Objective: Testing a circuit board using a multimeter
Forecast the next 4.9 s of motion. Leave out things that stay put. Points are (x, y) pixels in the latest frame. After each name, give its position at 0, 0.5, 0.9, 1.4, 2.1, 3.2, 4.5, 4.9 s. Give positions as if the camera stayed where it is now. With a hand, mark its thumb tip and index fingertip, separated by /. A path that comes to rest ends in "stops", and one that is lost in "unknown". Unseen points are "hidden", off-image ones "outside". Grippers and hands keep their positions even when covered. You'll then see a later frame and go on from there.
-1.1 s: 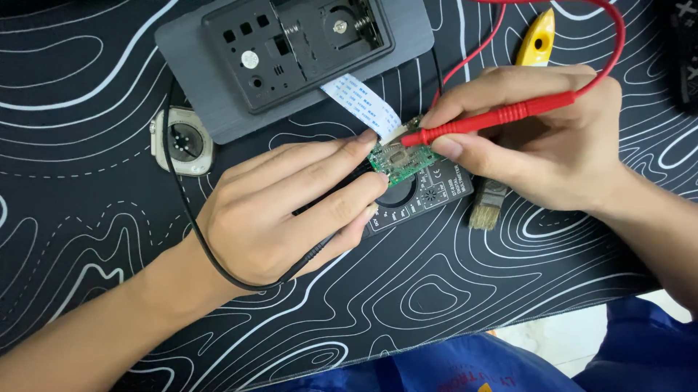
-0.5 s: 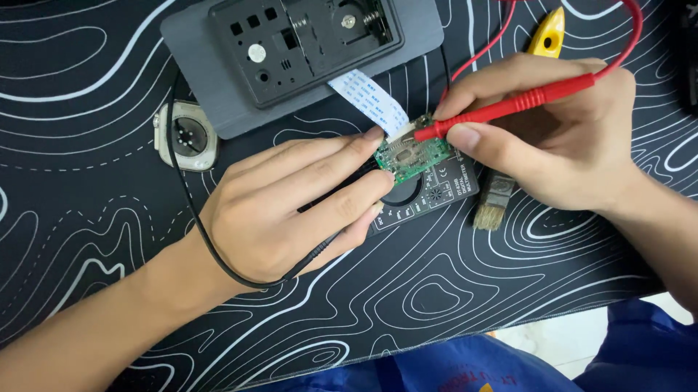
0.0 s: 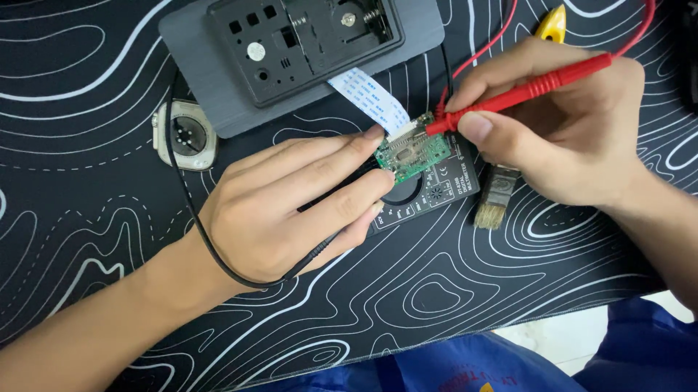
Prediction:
red multimeter test probe: (518, 95) (532, 80) (530, 83) (535, 78) (536, 84) (484, 260) (523, 136) (523, 110)
left hand: (375, 190)/(384, 178) (375, 190)/(382, 179) (376, 188)/(383, 179) (371, 189)/(379, 178) (372, 189)/(380, 180) (376, 175)/(386, 175) (370, 187)/(382, 175) (373, 187)/(382, 176)
right hand: (465, 104)/(457, 99) (475, 94)/(469, 91) (469, 98)/(466, 93) (474, 91)/(476, 88) (476, 98)/(478, 91) (448, 246)/(453, 257) (465, 144)/(463, 127) (466, 124)/(462, 108)

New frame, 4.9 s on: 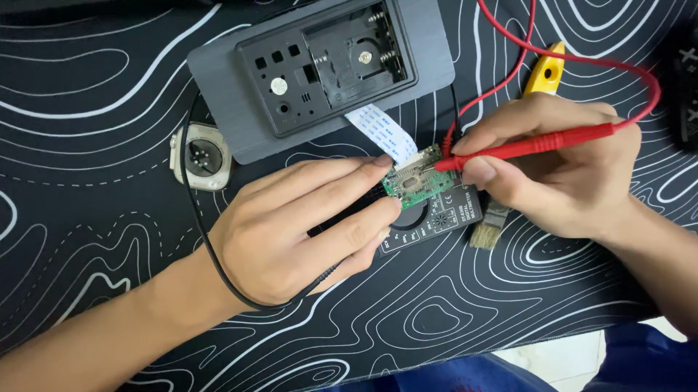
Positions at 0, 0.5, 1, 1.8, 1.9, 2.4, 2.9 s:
red multimeter test probe: (523, 147) (537, 142) (532, 151) (536, 161) (535, 162) (536, 174) (596, 191)
right hand: (469, 156)/(466, 141) (479, 150)/(477, 138) (479, 157)/(475, 142) (479, 164)/(474, 154) (478, 166)/(474, 159) (476, 179)/(476, 164) (553, 188)/(549, 174)

